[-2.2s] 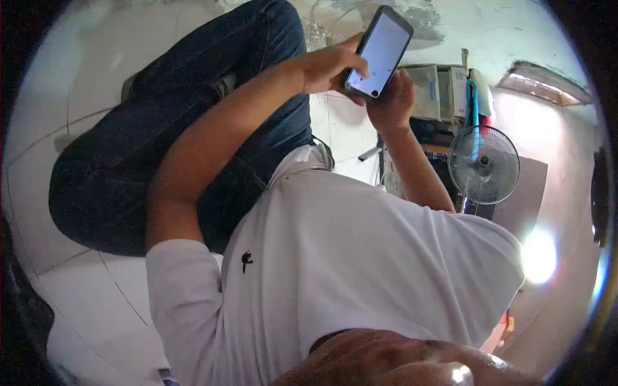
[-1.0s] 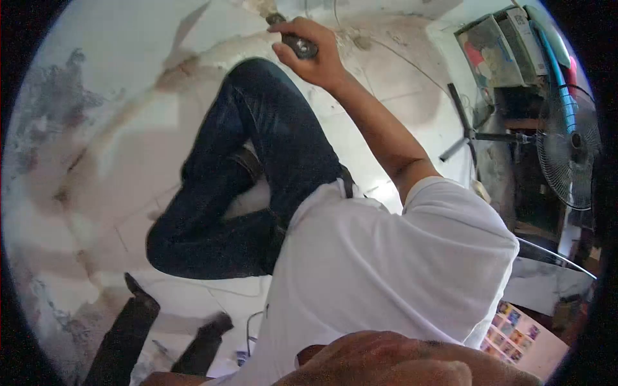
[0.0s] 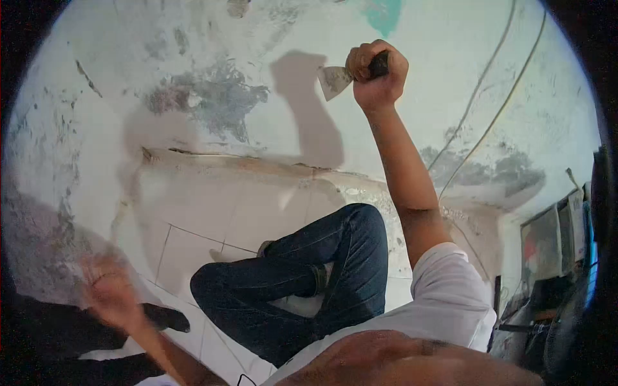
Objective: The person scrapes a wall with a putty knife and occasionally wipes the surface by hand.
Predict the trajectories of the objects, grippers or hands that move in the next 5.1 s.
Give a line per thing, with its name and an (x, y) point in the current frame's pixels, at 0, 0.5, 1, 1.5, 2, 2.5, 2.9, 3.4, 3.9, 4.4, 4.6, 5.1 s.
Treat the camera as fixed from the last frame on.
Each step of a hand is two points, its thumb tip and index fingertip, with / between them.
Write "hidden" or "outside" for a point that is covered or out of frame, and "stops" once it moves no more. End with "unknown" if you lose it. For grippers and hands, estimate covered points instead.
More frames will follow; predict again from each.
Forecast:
putty knife with black handle: (353, 72) (290, 38) (288, 36) (289, 37) (308, 33) (290, 40) (288, 41) (302, 27) (293, 19) (276, 22) (274, 22) (269, 33)
left hand: (93, 291)/(90, 256) (274, 237)/(272, 238) (278, 247)/(274, 240) stops
right hand: (397, 52)/(375, 63) (348, 20)/(321, 32) (338, 21)/(315, 33) (343, 20)/(306, 30) (352, 25)/(330, 33) (325, 36)/(300, 39) (347, 38)/(316, 41) (350, 15)/(316, 26) (371, 22)/(327, 21) outside/(291, 11) (308, 2)/(284, 11) (291, 20)/(276, 28)

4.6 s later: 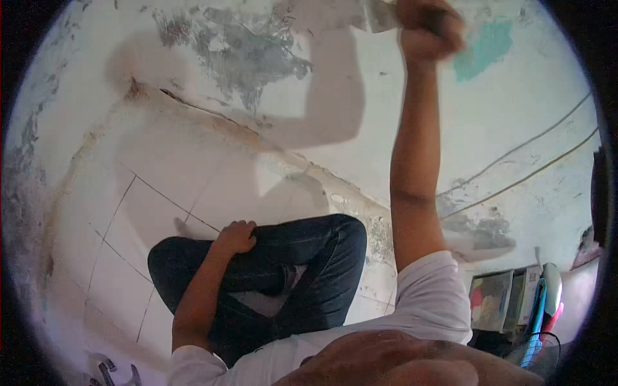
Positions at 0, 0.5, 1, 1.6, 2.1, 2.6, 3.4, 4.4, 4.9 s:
putty knife with black handle: (406, 14) (397, 22) (399, 29) (410, 33) (387, 34) (380, 34) (357, 39) (368, 48) (371, 54)
right hand: (458, 27)/(420, 12) (439, 31)/(399, 20) (447, 43)/(413, 33) (458, 52)/(427, 34) (437, 32)/(403, 33) (444, 53)/(414, 43) (396, 44)/(369, 44) (402, 64)/(372, 39) (417, 83)/(378, 54)

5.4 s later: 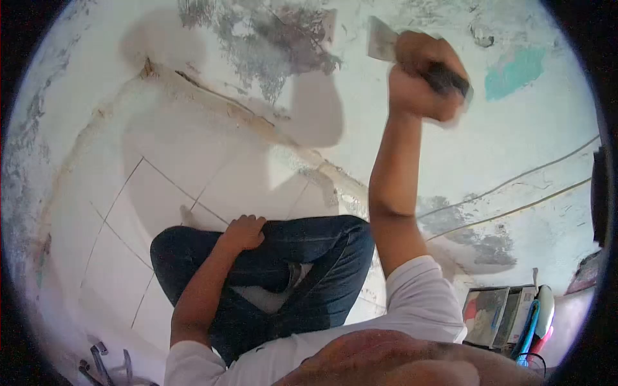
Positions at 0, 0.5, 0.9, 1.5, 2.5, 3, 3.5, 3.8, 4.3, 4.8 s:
putty knife with black handle: (414, 58) (429, 66) (407, 55) (392, 54) (352, 110) (300, 187) (305, 186) (300, 181) (297, 180) (327, 166)
left hand: (259, 236)/(260, 221) (260, 235)/(259, 221) (261, 237)/(260, 222) (261, 234)/(262, 220) (262, 228)/(262, 215) (234, 309)/(238, 289) (121, 239)/(110, 227) (141, 219)/(133, 203) (268, 290)/(263, 266) (283, 257)/(280, 226)
right hand: (457, 91)/(413, 62) (474, 83)/(424, 59) (449, 64)/(411, 59) (426, 49)/(389, 56) (381, 106)/(352, 109) (285, 180)/(296, 184) (286, 182)/(296, 184) (285, 179)/(295, 181) (285, 184)/(289, 183) (317, 158)/(317, 165)

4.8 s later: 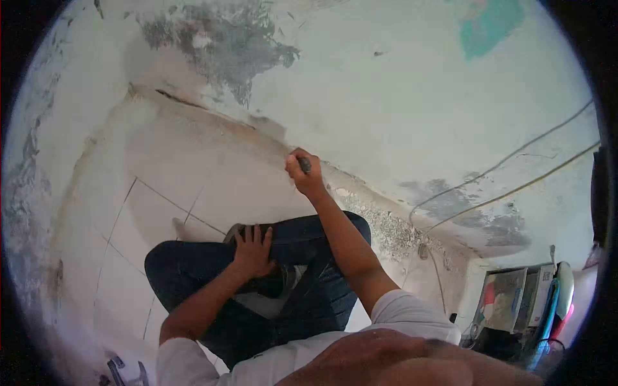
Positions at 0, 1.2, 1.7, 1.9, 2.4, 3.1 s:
putty knife with black handle: (302, 163) (353, 5) outside (421, 5) outside outside
right hand: (289, 156)/(292, 163) (431, 5)/outside (460, 18)/outside (493, 58)/outside (497, 44)/outside outside

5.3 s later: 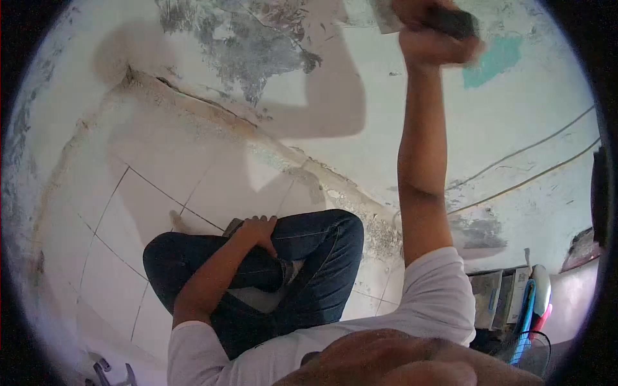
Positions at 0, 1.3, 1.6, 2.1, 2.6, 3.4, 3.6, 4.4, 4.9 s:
putty knife with black handle: (422, 15) (417, 53) (383, 35) (376, 36) (381, 39) (398, 64) (376, 52) (387, 64) (430, 75)
right hand: (478, 33)/(432, 18) (450, 91)/(406, 46) (444, 80)/(395, 38) (416, 46)/(380, 37) (422, 43)/(391, 42) (397, 46)/(384, 52) (389, 46)/(371, 57) (370, 29)/(368, 48) (473, 147)/(435, 81)

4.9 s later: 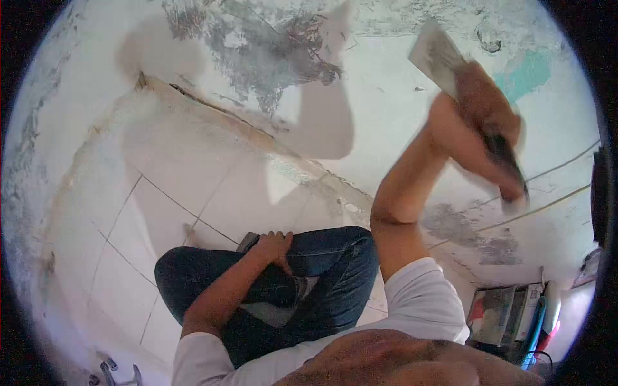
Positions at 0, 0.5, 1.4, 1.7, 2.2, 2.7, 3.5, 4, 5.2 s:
putty knife with black handle: (470, 106) (460, 79) (418, 50) (463, 87) (471, 89) (471, 68) (294, 193) (291, 189) (442, 73)
left hand: (288, 273)/(289, 233) (288, 274)/(289, 232) (290, 274)/(291, 235) (290, 272)/(290, 231) (290, 271)/(289, 230) (290, 273)/(290, 232) (286, 271)/(288, 232) (306, 271)/(308, 230) (312, 272)/(313, 232)
right hand: (508, 194)/(475, 114) (492, 78)/(445, 59) (430, 40)/(423, 54) (480, 88)/(453, 83) (465, 67)/(454, 73) (470, 34)/(450, 41) (285, 191)/(293, 191) (285, 195)/(289, 193) (476, 124)/(437, 90)

